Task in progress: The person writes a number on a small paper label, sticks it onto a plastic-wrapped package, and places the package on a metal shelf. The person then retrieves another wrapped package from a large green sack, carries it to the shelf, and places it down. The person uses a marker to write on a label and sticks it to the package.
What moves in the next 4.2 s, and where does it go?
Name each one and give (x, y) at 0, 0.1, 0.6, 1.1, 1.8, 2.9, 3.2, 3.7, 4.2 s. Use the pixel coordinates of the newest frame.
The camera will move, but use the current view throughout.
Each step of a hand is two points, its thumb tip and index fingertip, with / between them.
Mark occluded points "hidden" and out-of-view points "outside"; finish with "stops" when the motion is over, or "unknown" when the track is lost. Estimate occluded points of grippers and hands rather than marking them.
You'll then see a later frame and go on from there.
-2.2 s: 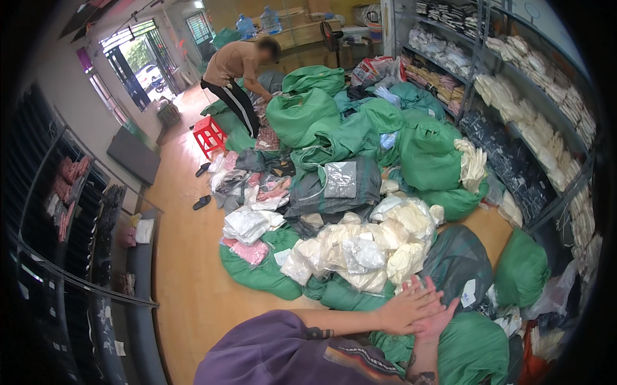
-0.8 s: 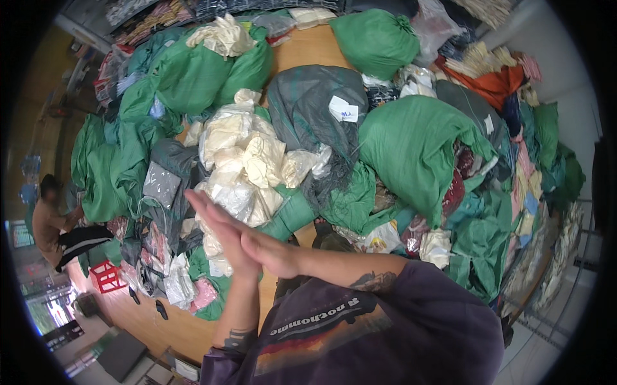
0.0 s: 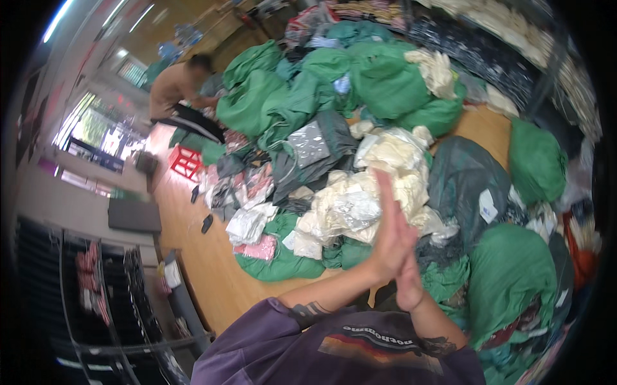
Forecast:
gray woven sack with paper label: (467, 191) (467, 191) (467, 191) (467, 191) (467, 191) (454, 180) (464, 181) (458, 193) (461, 194)
small cream plastic-wrapped garment packet: (427, 221) (427, 221) (427, 221) (427, 221) (427, 221) (427, 221) (427, 221) (427, 221) (434, 204)
left hand: (416, 225)/(379, 173) (423, 259)/(397, 200) (256, 175)/(283, 146) (317, 171)/(343, 155) (433, 191)/(436, 193) (448, 205)/(449, 201) (450, 181)/(451, 176) (434, 199)/(432, 192) (431, 201)/(426, 192)
right hand: (405, 273)/(393, 224) (408, 261)/(394, 206) (454, 216)/(413, 179) (405, 228)/(394, 238) (450, 236)/(448, 239) (475, 193)/(471, 187) (485, 209)/(481, 197) (462, 209)/(463, 204) (452, 211)/(456, 206)

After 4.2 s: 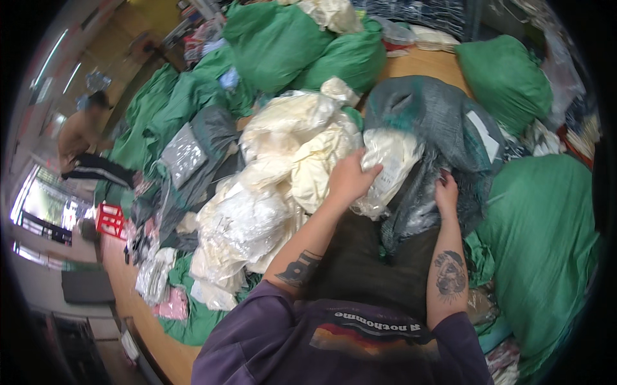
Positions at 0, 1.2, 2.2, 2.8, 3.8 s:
gray woven sack with paper label: (443, 140) (433, 137) (430, 113) (442, 111) (429, 115)
small cream plastic-wrapped garment packet: (388, 168) (261, 170) stops
left hand: (379, 168)/(361, 153) (396, 175)/(395, 160) (380, 165)/(383, 151) (415, 97)/(420, 103) (447, 133)/(441, 126)
right hand: (437, 179)/(442, 169) (411, 172)/(421, 166) (433, 153)/(446, 135) (429, 152)/(436, 144) (426, 159)/(437, 148)

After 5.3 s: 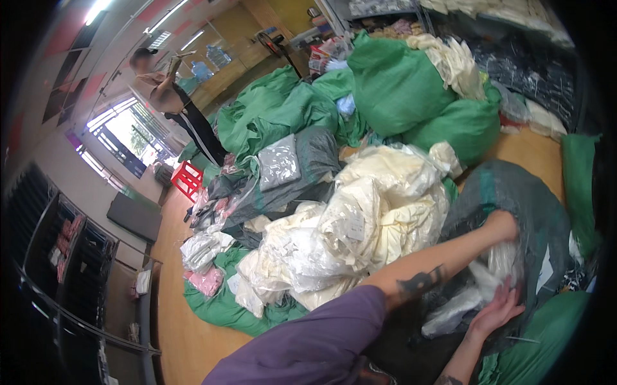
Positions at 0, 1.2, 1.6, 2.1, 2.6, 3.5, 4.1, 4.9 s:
gray woven sack with paper label: (516, 212) (468, 254) stops
white plastic-wrapped bundle with bear label: (503, 262) (387, 293) (403, 309) (405, 323) (388, 305) (405, 312) (399, 316) (405, 313)
left hand: (509, 238)/(507, 231) (345, 282)/(342, 262) (340, 327)/(357, 306) (407, 304)/(426, 270) (370, 267)/(366, 254) (358, 264)/(386, 270) (353, 313)/(361, 294) (302, 313)/(308, 309)
right hand: (517, 292)/(520, 286) (441, 278)/(424, 281) (436, 297)/(434, 283) (436, 294)/(431, 275) (380, 353)/(411, 334) (429, 351)/(446, 317) (431, 340)/(438, 321) (437, 337)/(440, 321)

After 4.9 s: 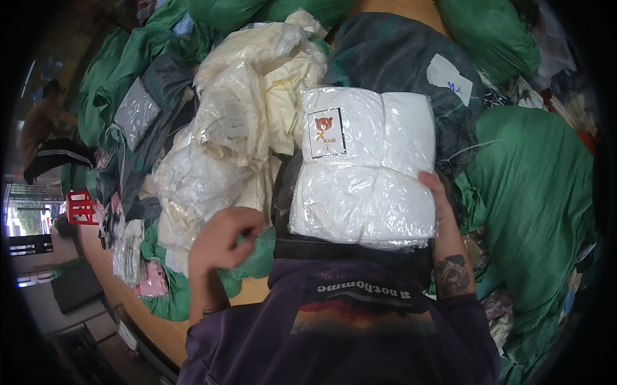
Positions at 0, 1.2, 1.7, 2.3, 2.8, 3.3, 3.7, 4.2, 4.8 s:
white plastic-wrapped bundle with bear label: (364, 167) (519, 207) (434, 201) (398, 196) (400, 201) (401, 199) (398, 203) (391, 198) hidden
left hand: (246, 241)/(249, 232) (298, 87)/(274, 55) (383, 133)/(413, 149) (323, 140)/(356, 142) (336, 145)/(370, 150) (340, 145)/(372, 153) (334, 146)/(364, 149) (252, 127)/(317, 141) unknown
right hand: (420, 175)/(406, 160) (515, 284)/(524, 241) (464, 249)/(457, 215) (439, 234)/(442, 197) (442, 234)/(442, 200) (444, 229)/(443, 200) (438, 229)/(442, 203) (515, 208)/(472, 195) unknown

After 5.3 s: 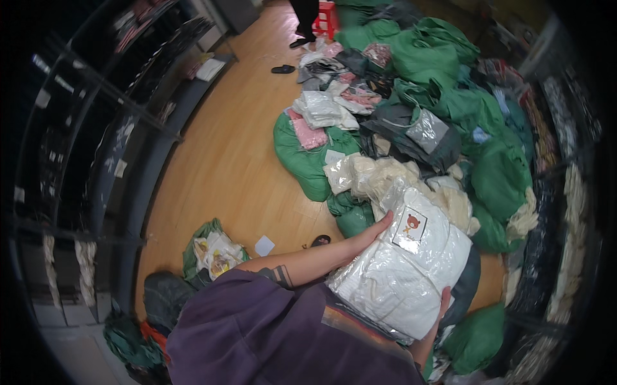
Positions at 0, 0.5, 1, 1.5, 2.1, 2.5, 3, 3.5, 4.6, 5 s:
white plastic-wrapped bundle with bear label: (405, 268) (277, 191) (173, 140) (156, 105) (126, 130) (99, 156) (85, 160) (79, 177) (68, 241) (69, 254)
left hand: (393, 211)/(412, 227) (232, 152)/(264, 161) (141, 144)/(163, 136) (127, 126)/(140, 115) (108, 153)/(119, 144) (87, 176)/(95, 167) (75, 179)/(84, 169) (73, 195)/(80, 187) (68, 257)/(72, 252) (70, 269)/(74, 264)
right hand: (449, 288)/(429, 272) (337, 203)/(327, 196) (191, 121)/(196, 131) (171, 81)/(179, 90) (132, 103)/(137, 113) (100, 131)/(106, 138) (87, 140)/(91, 148) (78, 162)/(84, 167) (64, 231)/(70, 233) (64, 244)/(70, 246)

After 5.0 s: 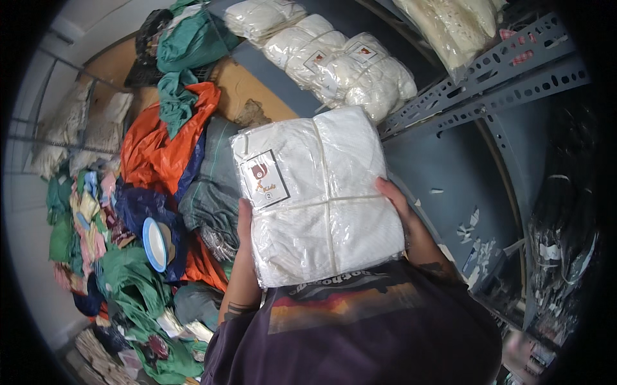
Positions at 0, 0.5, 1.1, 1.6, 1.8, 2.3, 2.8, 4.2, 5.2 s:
white plastic-wrapped bundle with bear label: (318, 197) (274, 148) (261, 134) (273, 136) (274, 136) (284, 139) (287, 140) (283, 143) (243, 142)
left hand: (239, 196)/(268, 182) (204, 138)/(238, 134) (199, 121)/(232, 120) (207, 117)/(243, 121) (207, 116)/(241, 116) (212, 115)/(248, 115) (212, 112)/(249, 113) (208, 113)/(246, 109) (186, 122)/(222, 121)
right hand: (374, 179)/(355, 178) (325, 130)/(314, 138) (316, 116)/(306, 123) (333, 125)/(318, 128) (338, 124)/(319, 128) (350, 130)/(329, 133) (355, 131)/(335, 132) (337, 127)/(320, 131) (291, 131)/(283, 135)

